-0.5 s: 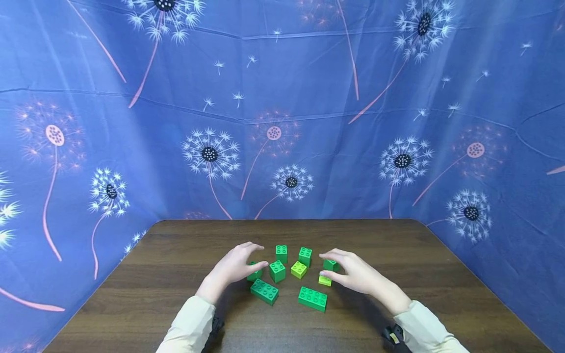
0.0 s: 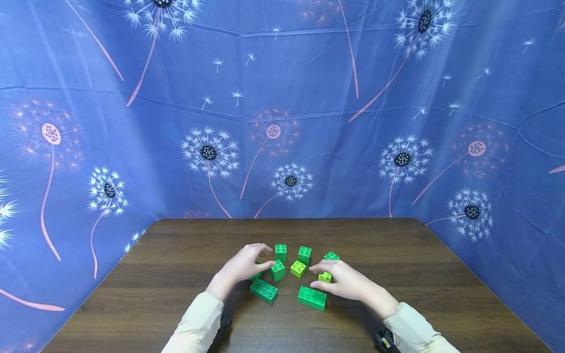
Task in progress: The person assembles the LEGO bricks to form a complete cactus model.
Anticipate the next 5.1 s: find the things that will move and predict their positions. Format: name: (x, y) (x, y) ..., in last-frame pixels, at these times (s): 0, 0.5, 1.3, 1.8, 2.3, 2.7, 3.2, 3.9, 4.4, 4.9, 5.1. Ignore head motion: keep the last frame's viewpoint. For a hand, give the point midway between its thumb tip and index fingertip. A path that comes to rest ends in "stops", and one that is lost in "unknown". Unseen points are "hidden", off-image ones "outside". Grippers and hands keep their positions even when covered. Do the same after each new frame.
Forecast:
tall green 2x2 brick: (277, 271) (277, 271) (278, 271) (278, 271) (280, 272) (280, 269) (288, 272) (293, 284) (298, 290) (298, 295) (298, 295)
long green 2x4 brick: (313, 298) (312, 298) (313, 298) (313, 298) (316, 293) (321, 285) (327, 279) (330, 274) (328, 274) (324, 275) (323, 276)
left hand: (278, 260) (282, 268) (283, 270) (283, 272) (285, 272) (286, 270) (293, 273) (298, 285) (303, 291) (302, 296) (302, 296)
right hand: (316, 281) (315, 294) (321, 303) (319, 305) (322, 299) (325, 290) (332, 283) (334, 277) (332, 276) (328, 277) (326, 279)

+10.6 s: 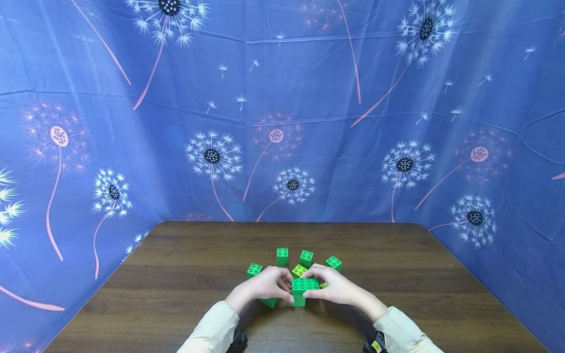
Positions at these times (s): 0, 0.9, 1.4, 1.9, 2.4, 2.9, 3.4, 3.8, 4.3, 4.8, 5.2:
left hand: (298, 296) (295, 292) (298, 280) (299, 275) (301, 272) (303, 272) (299, 273) (300, 271) (300, 274) (295, 275) (294, 276)

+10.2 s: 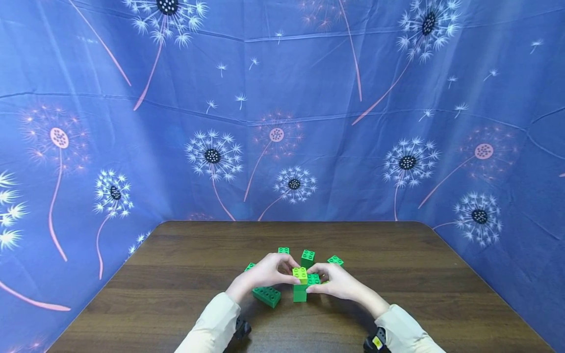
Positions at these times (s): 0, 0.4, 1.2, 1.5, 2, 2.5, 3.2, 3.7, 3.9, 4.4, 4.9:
left hand: (306, 280) (305, 280) (304, 278) (303, 279) (303, 280) (302, 281) (302, 281) (299, 280) (292, 280) (284, 287) (279, 295)

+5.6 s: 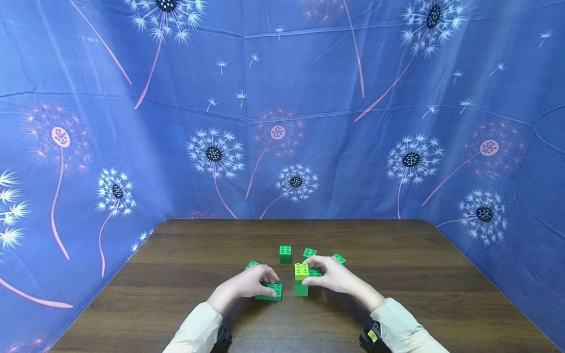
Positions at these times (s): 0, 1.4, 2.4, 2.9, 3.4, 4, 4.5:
long green 2x4 brick: (269, 292) (272, 283) (275, 276) (276, 273) (278, 269) (281, 267) (283, 268)
left hand: (281, 292) (283, 284) (282, 279) (282, 276) (284, 272) (288, 270) (289, 269)

